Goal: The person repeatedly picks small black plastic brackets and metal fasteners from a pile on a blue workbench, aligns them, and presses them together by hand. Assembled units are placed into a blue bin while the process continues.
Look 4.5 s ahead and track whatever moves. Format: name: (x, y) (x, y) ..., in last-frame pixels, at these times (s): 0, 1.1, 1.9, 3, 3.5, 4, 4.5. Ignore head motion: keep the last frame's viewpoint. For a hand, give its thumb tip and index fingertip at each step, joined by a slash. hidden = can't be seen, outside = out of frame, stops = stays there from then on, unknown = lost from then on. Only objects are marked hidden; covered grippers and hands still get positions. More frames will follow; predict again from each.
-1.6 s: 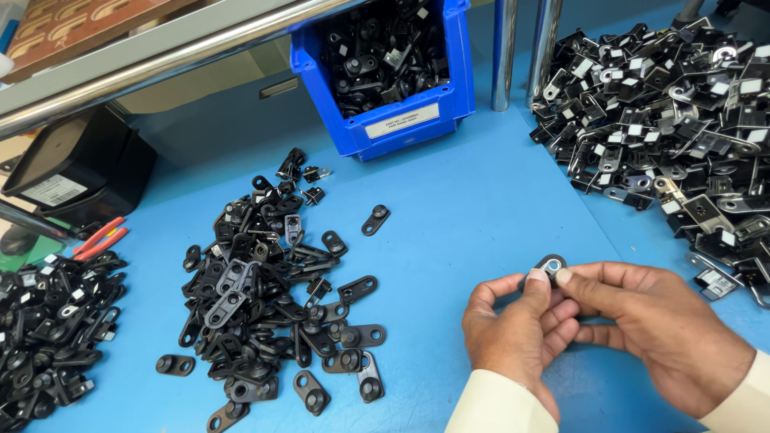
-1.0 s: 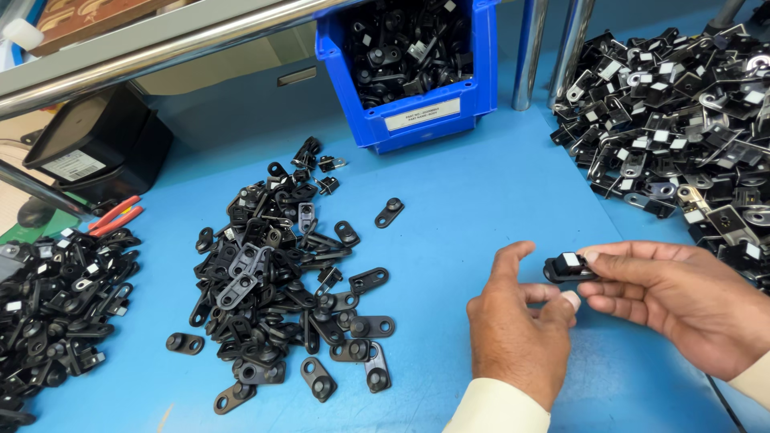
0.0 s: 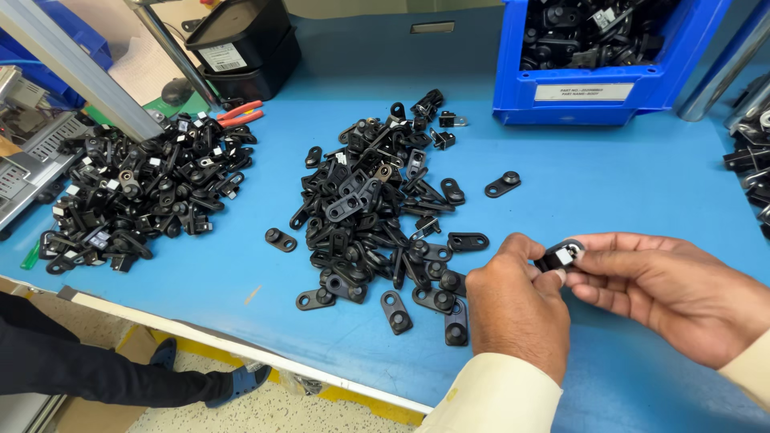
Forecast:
black oval plastic bracket: (502, 184) (502, 184) (587, 238) (631, 317) (652, 331) (648, 332) (648, 322)
metal fastener with white pad: hidden hidden outside (713, 308) (655, 332) (640, 331) (654, 333)
left hand: (553, 273)/(545, 257) (498, 263)/(503, 256) (586, 235)/(578, 229) (612, 313)/(607, 296) (616, 318)/(611, 318) (610, 327)/(608, 337) (642, 337)/(632, 328)
right hand: (589, 251)/(571, 254) (575, 240)/(569, 237) outside (696, 317)/(715, 294) (660, 354)/(665, 333) (640, 348)/(659, 325) (653, 350)/(655, 323)

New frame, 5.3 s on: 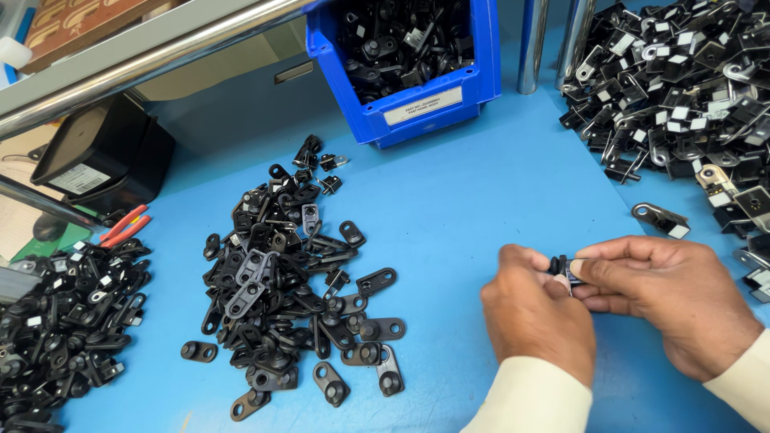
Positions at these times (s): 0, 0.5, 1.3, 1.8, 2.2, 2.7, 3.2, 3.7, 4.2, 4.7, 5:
black oval plastic bracket: (558, 269) (559, 274) (565, 282) (567, 280) (567, 273) (566, 274) (565, 269) (573, 271) (582, 274) (584, 270) (574, 260)
metal fastener with white pad: (570, 272) (570, 274) (575, 281) (574, 278) (569, 272) (572, 272) (568, 266) (573, 269) (596, 279) (597, 271) (589, 264)
left hand: (546, 284)/(541, 270) (570, 291)/(557, 258) (586, 302)/(559, 265) (579, 292)/(563, 254) (580, 284)/(557, 246) (576, 294)/(557, 263) (579, 284)/(551, 255) (588, 275)/(544, 253) (589, 263)/(571, 256) (576, 263)/(563, 266) (577, 254)/(550, 247)
right hand: (591, 265)/(582, 262) (601, 268)/(595, 270) (601, 280)/(596, 296) (603, 274)/(591, 283) (600, 289)/(589, 287) (607, 286)/(595, 292) (602, 290)/(591, 297) (608, 289)/(598, 292) (619, 279)/(608, 284) (609, 277)/(597, 284) (613, 272)/(600, 272)

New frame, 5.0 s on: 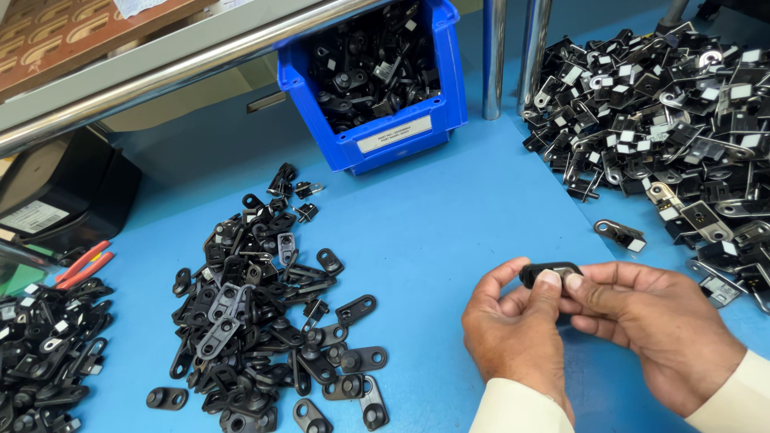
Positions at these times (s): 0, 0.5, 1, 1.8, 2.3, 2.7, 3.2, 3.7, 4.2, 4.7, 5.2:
black oval plastic bracket: (547, 274) (539, 267) (469, 192) hidden hidden hidden hidden hidden hidden hidden hidden
metal fastener with white pad: (562, 278) (549, 265) (473, 190) hidden hidden hidden hidden hidden hidden hidden hidden
black oval plastic bracket: (356, 309) (356, 309) (356, 309) (362, 304) (364, 300) (407, 270) (492, 289) (508, 321) (516, 321) (549, 317) (563, 328)
metal fastener with white pad: (620, 235) (620, 235) (620, 235) (620, 235) (561, 230) (555, 250) (551, 263) (556, 265) (583, 270) (573, 288) (564, 301)
left hand: (549, 269)/(524, 264) (532, 261)/(519, 267) (511, 293)/(492, 287) (375, 303)/(368, 280) (375, 310)/(363, 274) (433, 279)/(415, 252) (496, 286)/(492, 271) (520, 338)/(512, 294) (517, 310)/(511, 304) (532, 299)/(530, 316) (535, 311)/(540, 324)
right hand: (584, 284)/(573, 285) (570, 264)/(560, 259) (496, 173)/(488, 168) (631, 202)/(628, 186) (577, 245)/(574, 232) (589, 254)/(590, 253) (566, 283)/(561, 262) (566, 267)/(576, 239) (592, 278)/(592, 246) (592, 302)/(594, 279) (580, 315)/(583, 292)

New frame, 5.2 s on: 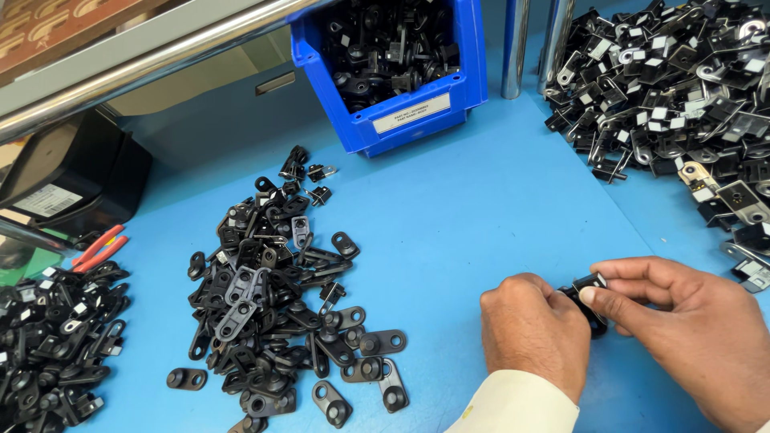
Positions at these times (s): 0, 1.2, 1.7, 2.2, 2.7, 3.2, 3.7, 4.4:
black oval plastic bracket: (585, 313) hidden (561, 294) (556, 285) (574, 293) (572, 297) (566, 293) (565, 283)
metal fastener with white pad: (587, 285) (582, 293) (571, 294) (568, 282) (578, 291) (576, 294) (570, 289) (569, 279)
left hand: (553, 297)/(557, 309) (569, 308)/(566, 307) (558, 314)/(542, 288) (573, 304)/(554, 271) (585, 307)/(565, 269) (578, 312)/(562, 275) (575, 305)/(556, 270) (572, 296)/(553, 264)
right hand: (597, 300)/(600, 278) (589, 294)/(588, 286) (584, 281)/(580, 276) (595, 269)/(588, 271) (596, 279)/(595, 299) (589, 277)/(590, 304) (583, 285)/(587, 307) (596, 289)/(588, 299)

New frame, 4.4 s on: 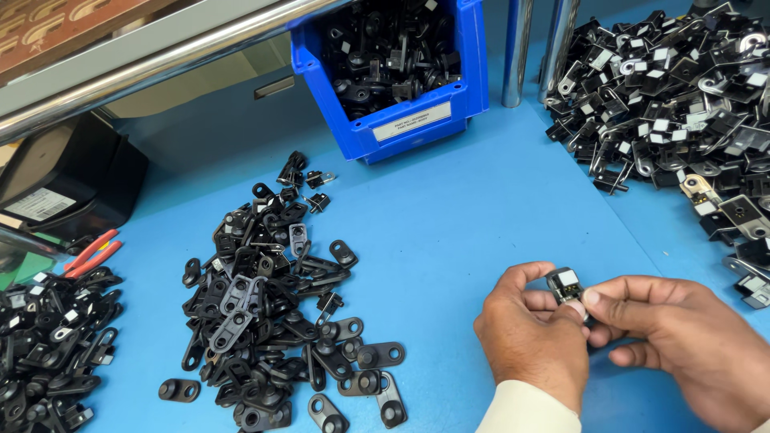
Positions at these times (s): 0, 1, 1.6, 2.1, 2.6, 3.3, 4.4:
black oval plastic bracket: (564, 292) (577, 288) (576, 286) (584, 284) (581, 287) (573, 281) (542, 272)
metal fastener with white pad: (569, 289) (574, 286) (590, 285) (595, 284) (585, 288) (578, 280) (540, 272)
left hand: (573, 307)/(553, 274) (593, 288)/(550, 269) (589, 277)/(569, 270) (578, 274)/(570, 280) (558, 270)/(563, 284) (552, 265)/(559, 277) (528, 287)/(515, 281)
right hand: (596, 299)/(587, 309) (616, 295)/(601, 296) (616, 280)/(604, 289) (605, 286)/(592, 302) (602, 297)/(596, 309) (614, 279)/(597, 282) (550, 252)/(546, 250)

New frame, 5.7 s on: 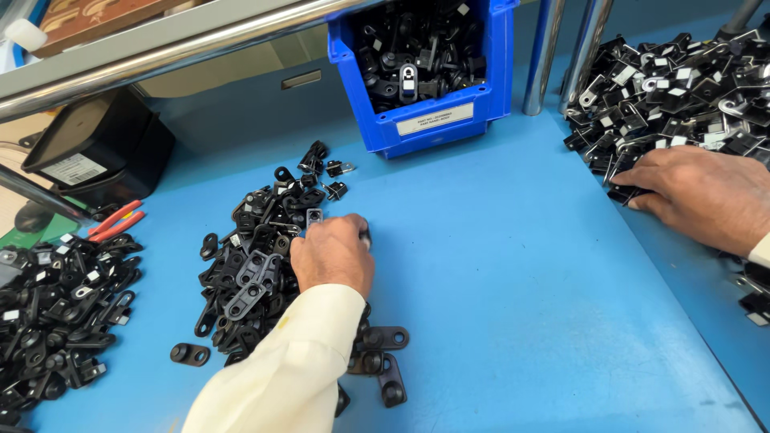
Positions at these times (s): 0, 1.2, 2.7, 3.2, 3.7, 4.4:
black oval plastic bracket: (365, 237) (524, 279) hidden (571, 308) (561, 298) (549, 286)
metal fastener with white pad: (624, 192) (588, 261) (580, 283) (569, 290) (571, 302) (562, 281)
left hand: (363, 245)/(363, 230) (514, 273)/(504, 274) (567, 302)/(555, 298) (547, 308)/(535, 307) (557, 307)/(540, 300) (554, 303)/(545, 275)
right hand: (631, 207)/(618, 179) (587, 278)/(592, 253) (576, 296)/(572, 270) (575, 303)/(567, 279) (583, 318)/(562, 294) (573, 282)/(567, 276)

